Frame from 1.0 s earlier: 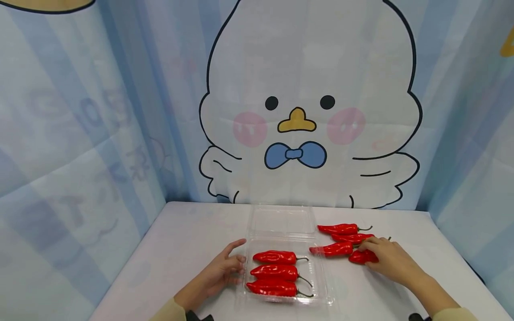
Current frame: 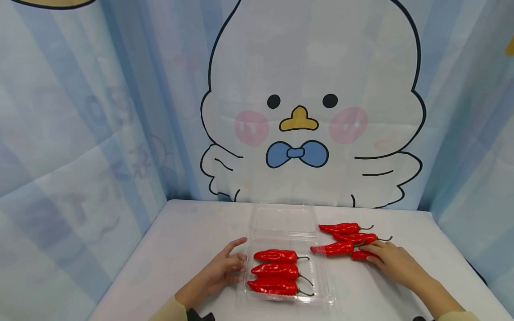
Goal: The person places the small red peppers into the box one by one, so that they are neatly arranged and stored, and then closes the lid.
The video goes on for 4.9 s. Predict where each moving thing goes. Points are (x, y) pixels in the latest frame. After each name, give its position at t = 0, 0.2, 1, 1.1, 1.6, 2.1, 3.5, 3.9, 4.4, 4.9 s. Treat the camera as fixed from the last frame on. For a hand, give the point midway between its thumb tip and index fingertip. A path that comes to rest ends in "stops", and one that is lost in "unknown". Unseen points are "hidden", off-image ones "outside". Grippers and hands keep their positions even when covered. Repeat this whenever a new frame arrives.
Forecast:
small red pepper: (367, 256) (368, 255) (363, 257) (362, 256) (349, 249) (339, 248) (303, 263) (290, 269) (277, 277) (270, 284)
right hand: (363, 255) (365, 253) (352, 249) (351, 249) (345, 245) (336, 243) (296, 253) (285, 260) (273, 267) (263, 274)

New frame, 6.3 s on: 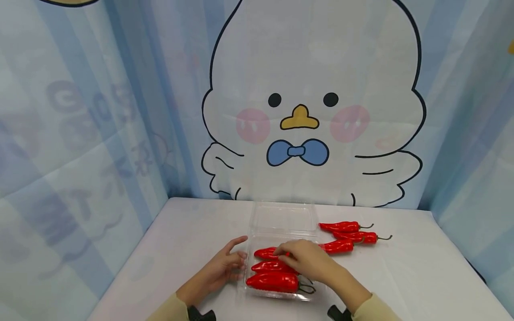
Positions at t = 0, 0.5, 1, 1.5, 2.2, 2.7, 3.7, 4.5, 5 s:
right hand: (279, 257) (294, 246) (312, 243) (329, 243) (333, 250) (335, 248) (345, 250) (349, 247) (345, 241)

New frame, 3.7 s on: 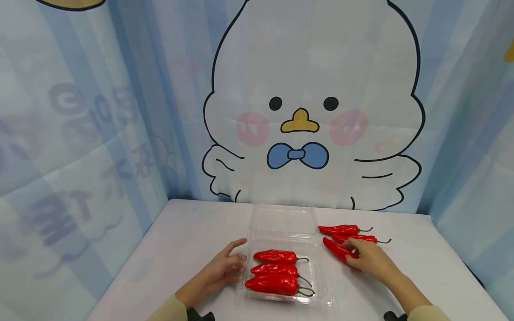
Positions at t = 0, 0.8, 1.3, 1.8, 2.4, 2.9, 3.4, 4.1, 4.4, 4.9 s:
small red pepper: (341, 253) (344, 252) (339, 244) (333, 239) (321, 240) (311, 244) (300, 251) (284, 260) (279, 264) (274, 269)
right hand: (344, 253) (348, 250) (345, 244) (338, 241) (325, 240) (315, 244) (304, 249) (290, 257) (285, 259) (279, 263)

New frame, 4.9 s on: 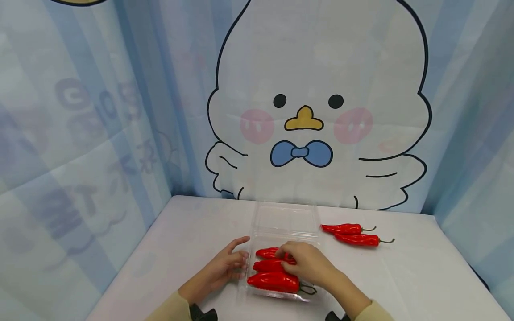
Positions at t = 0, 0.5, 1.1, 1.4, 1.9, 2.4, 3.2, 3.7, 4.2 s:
right hand: (281, 261) (275, 263) (279, 256) (284, 251) (295, 243) (313, 241) (347, 241) (361, 237) (363, 240)

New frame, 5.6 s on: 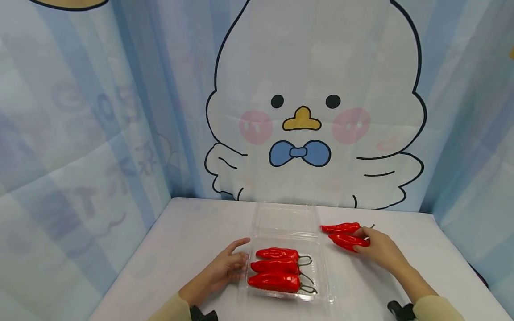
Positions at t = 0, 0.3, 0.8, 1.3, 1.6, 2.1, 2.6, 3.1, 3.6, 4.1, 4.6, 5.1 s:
small red pepper: (350, 243) (347, 241) (344, 237) (334, 234) (327, 234) (313, 238) (298, 245) (287, 248) (280, 252) (274, 252) stops
right hand: (355, 241) (352, 239) (348, 237) (339, 233) (331, 233) (317, 236) (302, 243) (293, 246) (285, 247) (280, 248) (281, 245) (290, 240)

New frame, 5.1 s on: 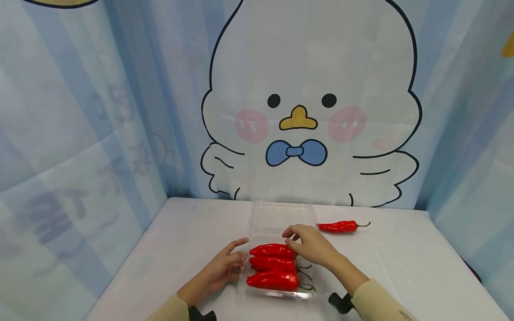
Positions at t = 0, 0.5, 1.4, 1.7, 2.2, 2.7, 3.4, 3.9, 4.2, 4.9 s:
right hand: (287, 239) (301, 231) (331, 222) (338, 220) (346, 224) (348, 229) (349, 233) (349, 233) (351, 231) (342, 225)

